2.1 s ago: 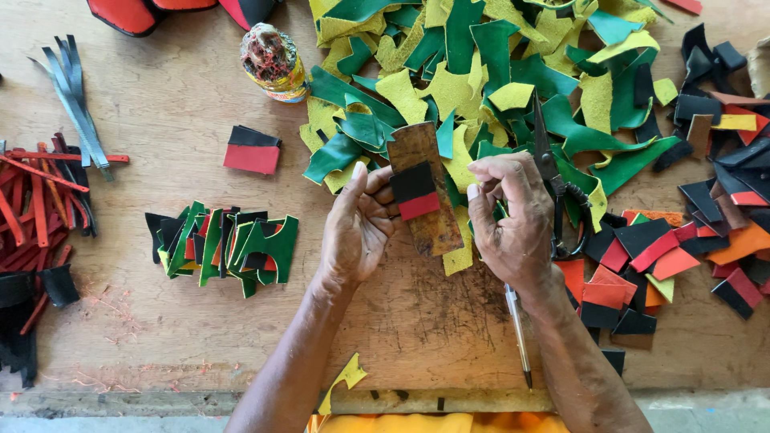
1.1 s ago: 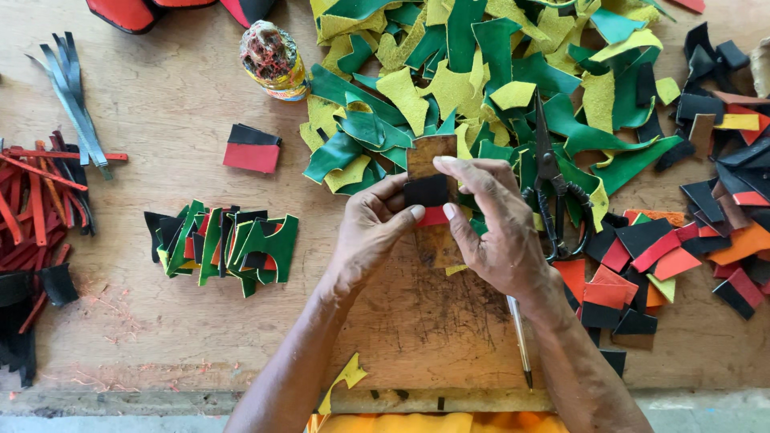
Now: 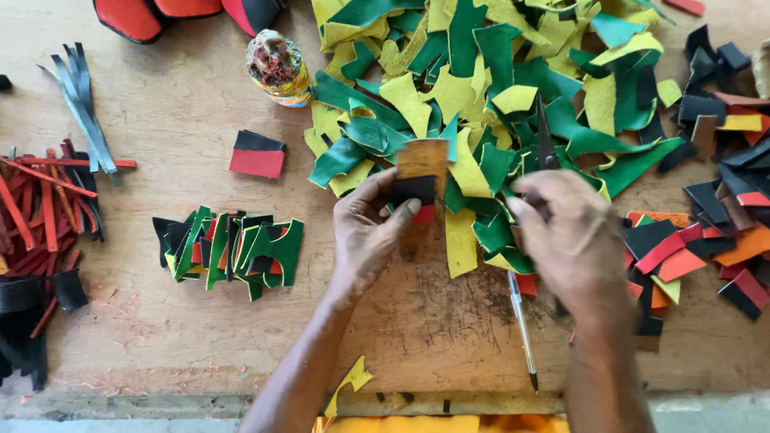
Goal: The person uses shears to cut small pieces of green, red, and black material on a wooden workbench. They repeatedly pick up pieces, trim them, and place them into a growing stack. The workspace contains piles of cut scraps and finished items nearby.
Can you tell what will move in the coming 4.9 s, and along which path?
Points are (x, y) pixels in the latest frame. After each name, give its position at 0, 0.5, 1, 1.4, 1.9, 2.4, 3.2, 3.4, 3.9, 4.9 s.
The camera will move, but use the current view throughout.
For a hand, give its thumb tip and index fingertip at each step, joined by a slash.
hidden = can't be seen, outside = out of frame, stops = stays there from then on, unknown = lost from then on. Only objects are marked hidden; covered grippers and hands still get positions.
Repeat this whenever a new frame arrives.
black-handled shears: (547, 162) (553, 187) (693, 67) (602, 108) (463, 259) (462, 261) stops
black and red leather piece: (415, 197) (415, 200) (420, 193) (410, 193) (398, 186) (422, 188) (418, 190) stops
stained brown rectangular plate: (421, 198) (427, 209) (422, 205) (420, 210) (416, 216) (422, 220) (421, 216) (422, 217) (423, 219) (424, 223)
left hand: (418, 203)/(408, 168) (414, 204)/(404, 186) (408, 210)/(417, 193) (413, 204)/(409, 190) (399, 203)/(398, 205) (426, 208)/(418, 177) stops
right hand: (509, 204)/(518, 186) (564, 229)/(579, 208) (632, 106)/(681, 71) (564, 153)/(561, 139) (458, 306)/(445, 285) (446, 312)/(437, 278) (442, 307)/(447, 291) (444, 303)/(448, 290) (441, 292)/(448, 294) (444, 297)/(450, 292)

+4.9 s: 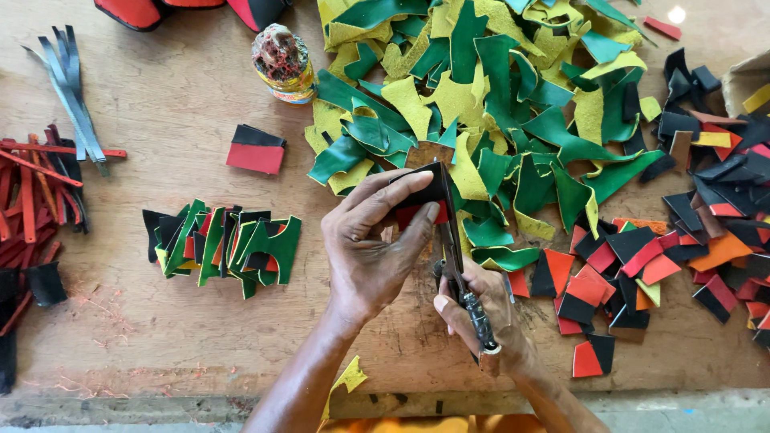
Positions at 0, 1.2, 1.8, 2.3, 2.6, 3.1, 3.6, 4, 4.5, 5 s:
black-handled shears: (455, 267) (560, 221) (581, 214) stops
black and red leather piece: (425, 195) (431, 199) (458, 222) (442, 190) (426, 195) (415, 192) (413, 194) (418, 201) (389, 193) (370, 183)
stained brown rectangular plate: (427, 223) (430, 204) (425, 201) (419, 195) (411, 179) (422, 191) (420, 197) (426, 207) (398, 195) (379, 186)
curled green leather scrap: (507, 257) (507, 257) (507, 257) (507, 257) (507, 257) (507, 257) (507, 257) (507, 257) (507, 257) (464, 256)
left hand: (428, 210)/(423, 175) (438, 216)/(414, 158) (456, 230)/(436, 174) (412, 204)/(407, 185) (390, 187)/(400, 170) (371, 183)/(406, 174) (407, 198)/(409, 184) (418, 206)/(420, 195) (390, 192)/(390, 177) (372, 182)/(370, 172)
right hand: (440, 298)/(445, 294) (533, 240)/(562, 244) (470, 228)/(480, 183) (455, 194)/(459, 172) (438, 192)/(447, 177) (426, 185)/(440, 171) (432, 189)/(451, 169) (438, 199)/(449, 178) (558, 190)/(556, 181) (464, 267)/(457, 247)

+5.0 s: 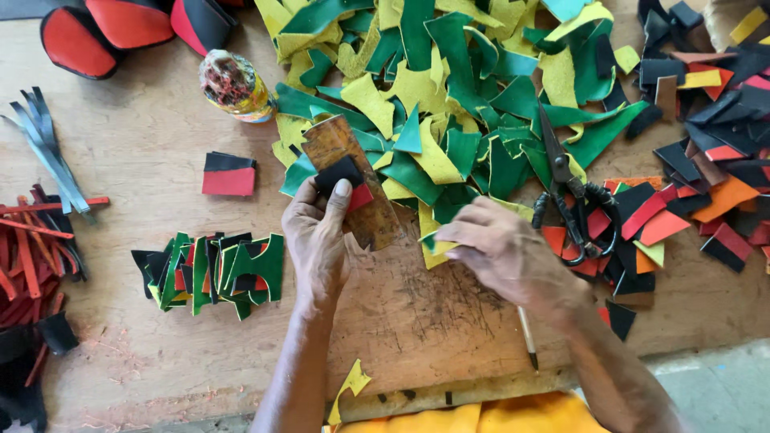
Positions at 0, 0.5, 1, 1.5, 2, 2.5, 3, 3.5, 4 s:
black and red leather piece: (343, 183) (349, 185) (308, 179) (355, 186) (364, 186) (376, 190) (375, 214) (368, 220) (371, 226)
stained brown rectangular plate: (353, 184) (357, 187) (315, 180) (363, 192) (370, 189) (384, 195) (380, 219) (376, 225) (379, 230)
flared green leather piece with yellow back: (369, 102) (369, 102) (369, 102) (365, 93) (456, 119) (425, 189) (411, 210) (411, 219) (403, 226)
left hand: (344, 182)/(342, 171) (349, 186)/(345, 172) (305, 177)/(301, 166) (358, 181)/(360, 173) (365, 181)/(368, 174) (379, 190)/(377, 178) (378, 213)/(374, 200) (371, 221)/(358, 203) (377, 225)/(369, 211)
right hand: (447, 254)/(438, 234) (394, 150)/(419, 113) (446, 152)/(457, 121) (393, 115)/(388, 83) (465, 118)/(467, 105) (437, 176)/(434, 152) (431, 192)/(421, 180) (428, 200)/(418, 188) (418, 202)/(410, 193)

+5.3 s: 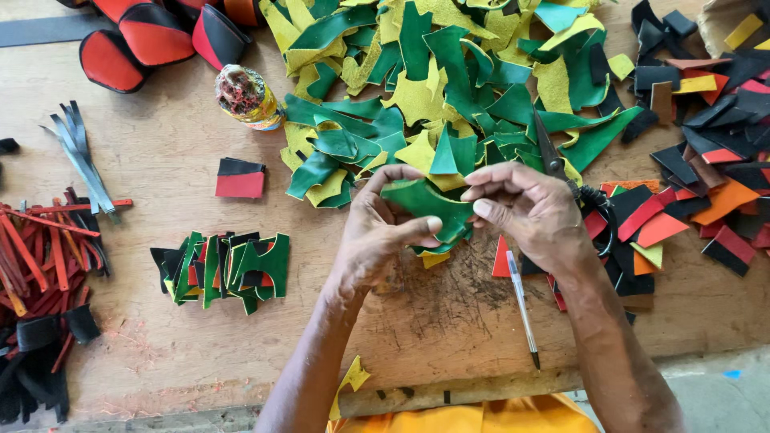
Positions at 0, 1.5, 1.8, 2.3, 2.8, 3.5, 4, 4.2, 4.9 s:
black-handled shears: (555, 166) (555, 166) (523, 189) (554, 198) (421, 249) (401, 248) (418, 225) (419, 224) (426, 227)
stained brown rectangular plate: (392, 259) (360, 265) stops
flared green leather piece with yellow back: (431, 210) (415, 166) (399, 165) (391, 156) (390, 125) (387, 155) (403, 174) (404, 172) (404, 159)
left hand: (434, 224)/(421, 186) (415, 198)/(405, 176) (417, 200)/(396, 168) (408, 194)/(395, 166) (413, 180)/(393, 142) (407, 179)/(385, 139) (398, 181)/(387, 170) (398, 189)/(387, 171) (400, 177)/(407, 166)
right hand: (476, 208)/(470, 183) (582, 227)/(622, 200) (564, 239)/(588, 209) (575, 230)/(599, 215) (464, 294)/(457, 253) (452, 275)/(457, 258) (464, 259)/(472, 246) (464, 257)/(469, 241) (469, 263)/(465, 236)

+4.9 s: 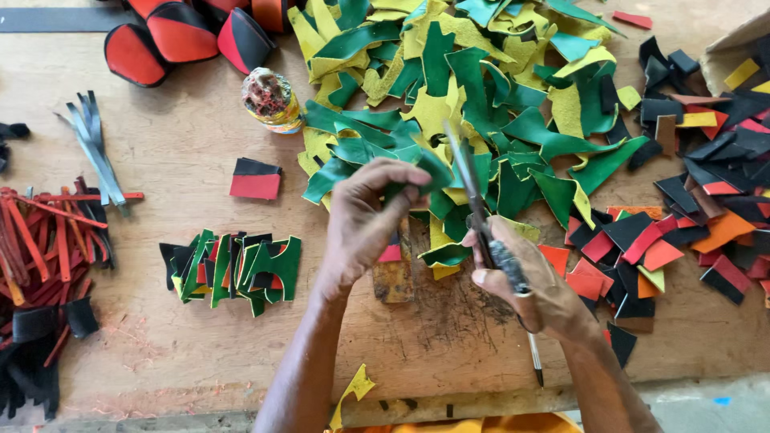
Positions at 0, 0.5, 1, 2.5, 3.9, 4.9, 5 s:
black-handled shears: (481, 223) (472, 243) (451, 250) (454, 251) (455, 251) (456, 243) (458, 245)
flared green leather piece with yellow back: (421, 171) (408, 157) (400, 150) (406, 151) (415, 155) stops
left hand: (416, 188)/(424, 177) (415, 181)/(402, 140) (416, 180)/(389, 130) (417, 183)/(391, 137) (426, 189)/(401, 140) stops
right hand: (477, 275)/(473, 248) (457, 287)/(452, 274) (439, 302)/(437, 272) (436, 297)/(449, 285) (439, 294)/(449, 286) (444, 279)/(451, 286) (444, 280)/(451, 288)

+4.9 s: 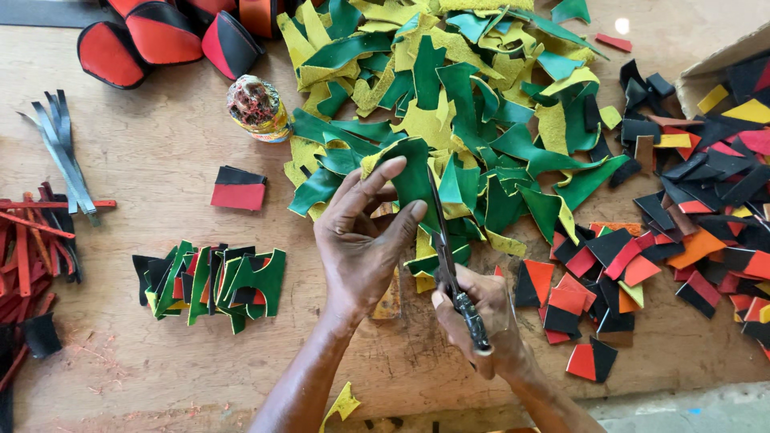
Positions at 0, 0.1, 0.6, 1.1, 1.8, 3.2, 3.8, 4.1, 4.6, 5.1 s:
black-handled shears: (446, 259) (448, 261) (448, 259) (448, 262) (448, 262) (453, 259) (463, 257) (469, 251) (538, 207) (537, 237)
flared green leather piece with yellow back: (411, 177) (412, 177) (414, 184) (415, 185) (417, 189) (430, 198) (447, 210) (457, 217) (461, 217) (477, 236)
left hand: (423, 209)/(402, 161) (423, 211)/(399, 161) (423, 211)/(407, 169) (424, 214)/(409, 168) (426, 218)/(413, 173) (434, 227)/(421, 178) (449, 236)/(440, 188) (459, 246)/(452, 196) (468, 242)/(446, 170) (470, 260)/(457, 173)
right hand: (434, 295)/(441, 302) (434, 296)/(441, 305) (426, 307)/(429, 281) (428, 300)/(440, 296) (430, 302)/(439, 294) (430, 287)/(440, 282) (438, 281)/(447, 283) (441, 278)/(448, 278) (521, 230)/(552, 233) (515, 197)/(512, 167)

